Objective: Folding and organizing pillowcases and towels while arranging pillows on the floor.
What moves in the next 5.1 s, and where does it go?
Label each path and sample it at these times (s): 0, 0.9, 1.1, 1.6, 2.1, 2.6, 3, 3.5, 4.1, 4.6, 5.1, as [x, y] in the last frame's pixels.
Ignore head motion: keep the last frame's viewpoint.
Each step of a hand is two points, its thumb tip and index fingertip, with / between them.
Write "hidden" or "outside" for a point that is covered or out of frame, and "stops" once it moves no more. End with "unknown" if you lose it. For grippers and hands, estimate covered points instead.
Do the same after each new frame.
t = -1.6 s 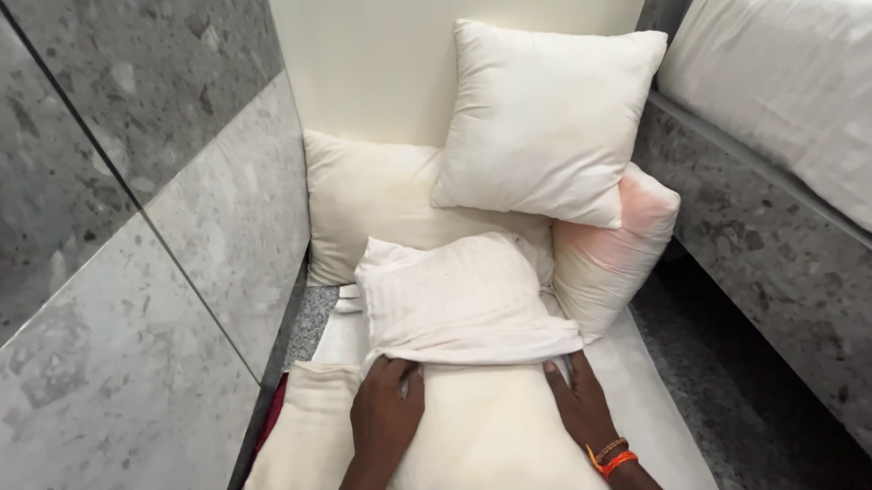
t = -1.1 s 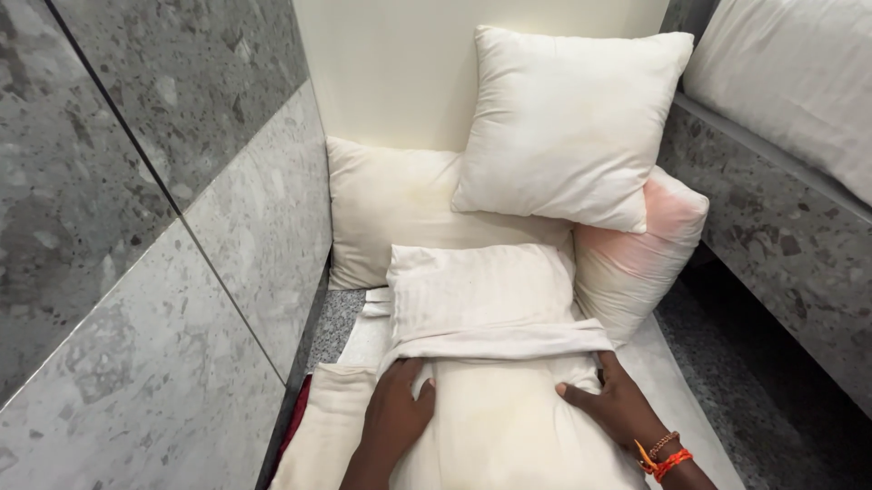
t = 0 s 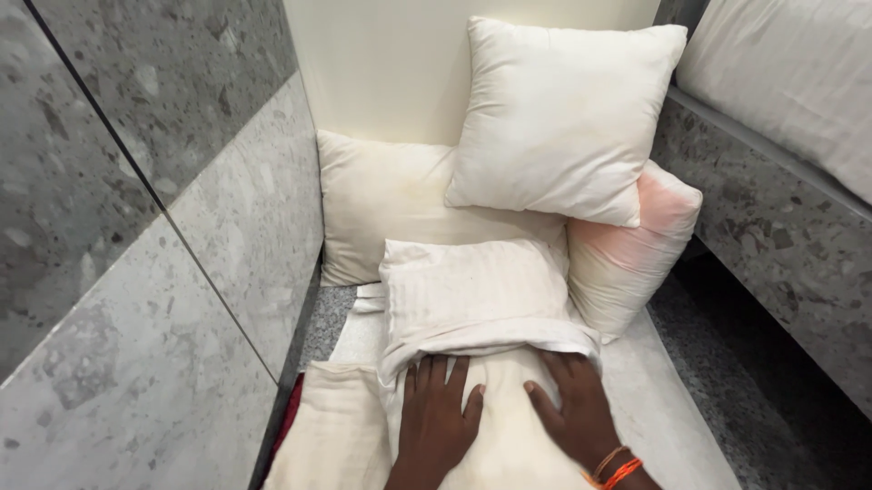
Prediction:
cream rectangular pillow: [504, 436] [495, 425] [497, 427] [508, 431] [545, 453] outside outside outside outside outside outside
white striped pillowcase: [480, 299] [480, 294] [478, 295] [487, 294] [505, 322] [517, 373] [501, 363] [508, 372] [507, 381] [508, 366] [513, 356]
left hand: [482, 388]/[459, 350] [434, 359]/[409, 350] [429, 355]/[403, 356] [418, 348]/[423, 356] [450, 379]/[449, 383] [465, 450]/[443, 436] [459, 422]/[438, 410] [454, 449]/[431, 435] [452, 422]/[432, 410] [463, 417]/[443, 410] [455, 408]/[439, 397]
right hand: [531, 382]/[539, 345] [537, 355]/[555, 340] [539, 360]/[558, 349] [576, 370]/[564, 387] [621, 426]/[602, 420] [621, 476]/[618, 449] [586, 451]/[599, 404] [466, 456]/[510, 414] [501, 468]/[521, 476] [572, 438]/[603, 416] [582, 436]/[605, 394]

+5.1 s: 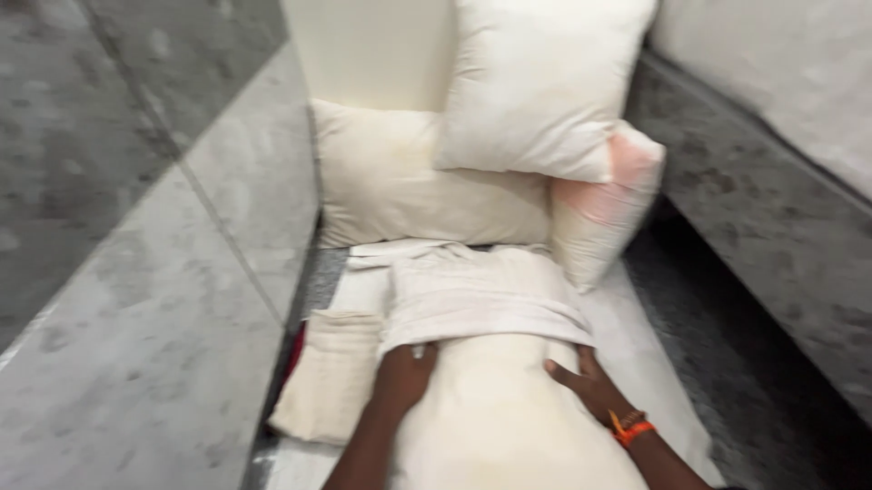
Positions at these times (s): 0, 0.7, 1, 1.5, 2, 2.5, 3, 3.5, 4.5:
cream rectangular pillow: [497, 419] [495, 410] [498, 410] [495, 409] [497, 406] [491, 398] [496, 391] [497, 395] [511, 423]
white striped pillowcase: [484, 297] [476, 299] [478, 294] [474, 291] [475, 290] [472, 289] [475, 286] [471, 291] [482, 332]
left hand: [432, 343]/[418, 337] [431, 345]/[416, 338] [429, 347]/[418, 335] [422, 353]/[407, 348] [451, 344]/[448, 326] [444, 330]/[420, 342] [432, 320]/[418, 322] [442, 330]/[424, 313] [443, 369]/[427, 363]
right hand: [545, 362]/[568, 328] [539, 359]/[561, 334] [541, 351]/[560, 336] [537, 337]/[559, 342] [524, 345]/[530, 313] [535, 338]/[553, 318] [550, 329]/[549, 322] [544, 331]/[541, 328] [559, 366]/[566, 354]

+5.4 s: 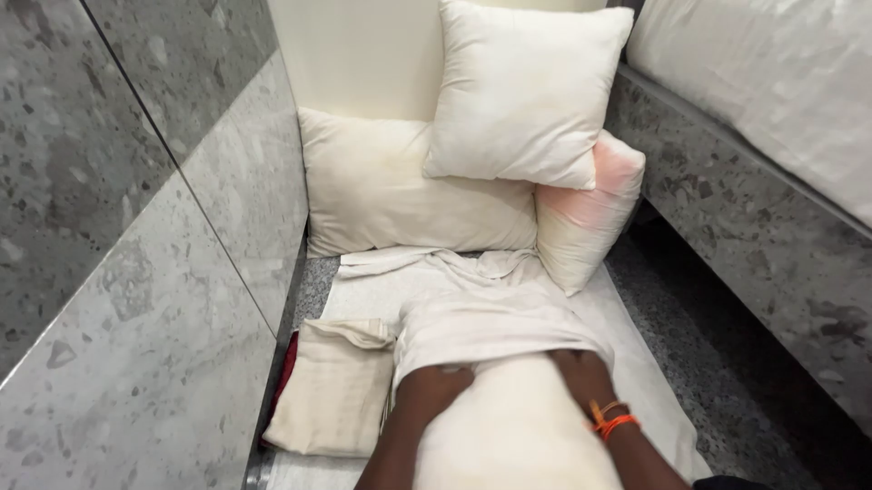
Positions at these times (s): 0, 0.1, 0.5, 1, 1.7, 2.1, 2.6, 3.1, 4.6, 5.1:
cream rectangular pillow: [512, 430] [514, 430] [527, 418] [519, 417] [524, 420] [524, 419] [521, 413] stops
white striped pillowcase: [497, 331] [498, 328] [496, 323] [494, 318] [504, 324] [506, 318] [503, 316] [509, 298] [500, 305] [494, 306]
left hand: [470, 374]/[449, 358] [472, 362]/[450, 346] [469, 357]/[448, 346] [459, 349]/[441, 352] [465, 358]/[451, 342] [462, 363]/[452, 343] [462, 364]/[446, 346] [462, 357]/[448, 317] [469, 338]/[428, 326] [463, 335]/[433, 327]
right hand: [553, 349]/[557, 352] [567, 351]/[563, 353] [577, 355]/[567, 346] [565, 338]/[560, 337] [558, 348]/[564, 329] [571, 341]/[567, 332] [552, 351]/[558, 336] [539, 341]/[550, 307] [540, 345]/[551, 327] [545, 338]/[548, 337]

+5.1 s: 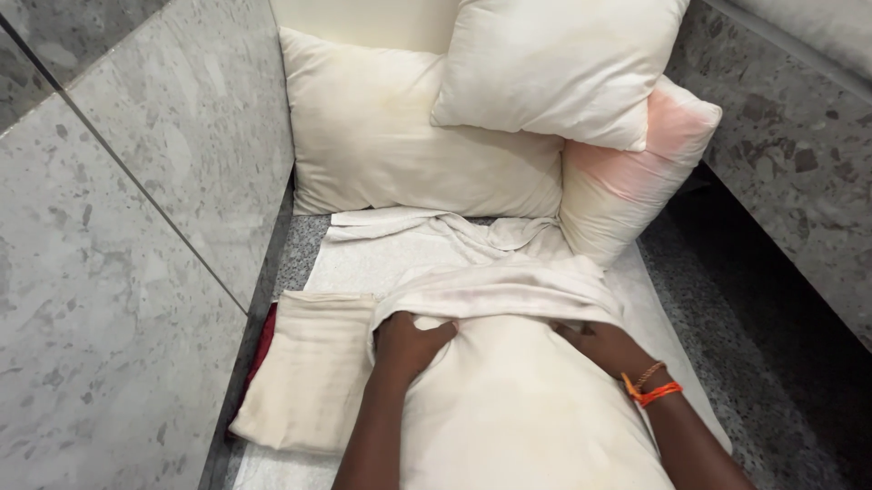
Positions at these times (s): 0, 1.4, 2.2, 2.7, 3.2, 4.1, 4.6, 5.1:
cream rectangular pillow: [525, 412] [512, 431] [514, 412] [510, 394] [520, 395] [506, 394] [511, 391] [490, 358]
white striped pillowcase: [497, 290] [501, 292] [504, 280] [499, 274] [501, 273] [499, 271] hidden hidden
left hand: [457, 327]/[424, 312] [439, 329]/[424, 309] [436, 310]/[414, 300] [439, 315]/[417, 289] [443, 322]/[434, 288] [414, 304]/[409, 293] [415, 307]/[414, 289] [371, 274]/[393, 289]
right hand: [556, 330]/[559, 327] [451, 367]/[447, 334] [462, 350]/[470, 340] [579, 324]/[606, 328] [561, 311]/[555, 302] [564, 326]/[555, 296] [620, 286]/[580, 294] [592, 320]/[564, 340]

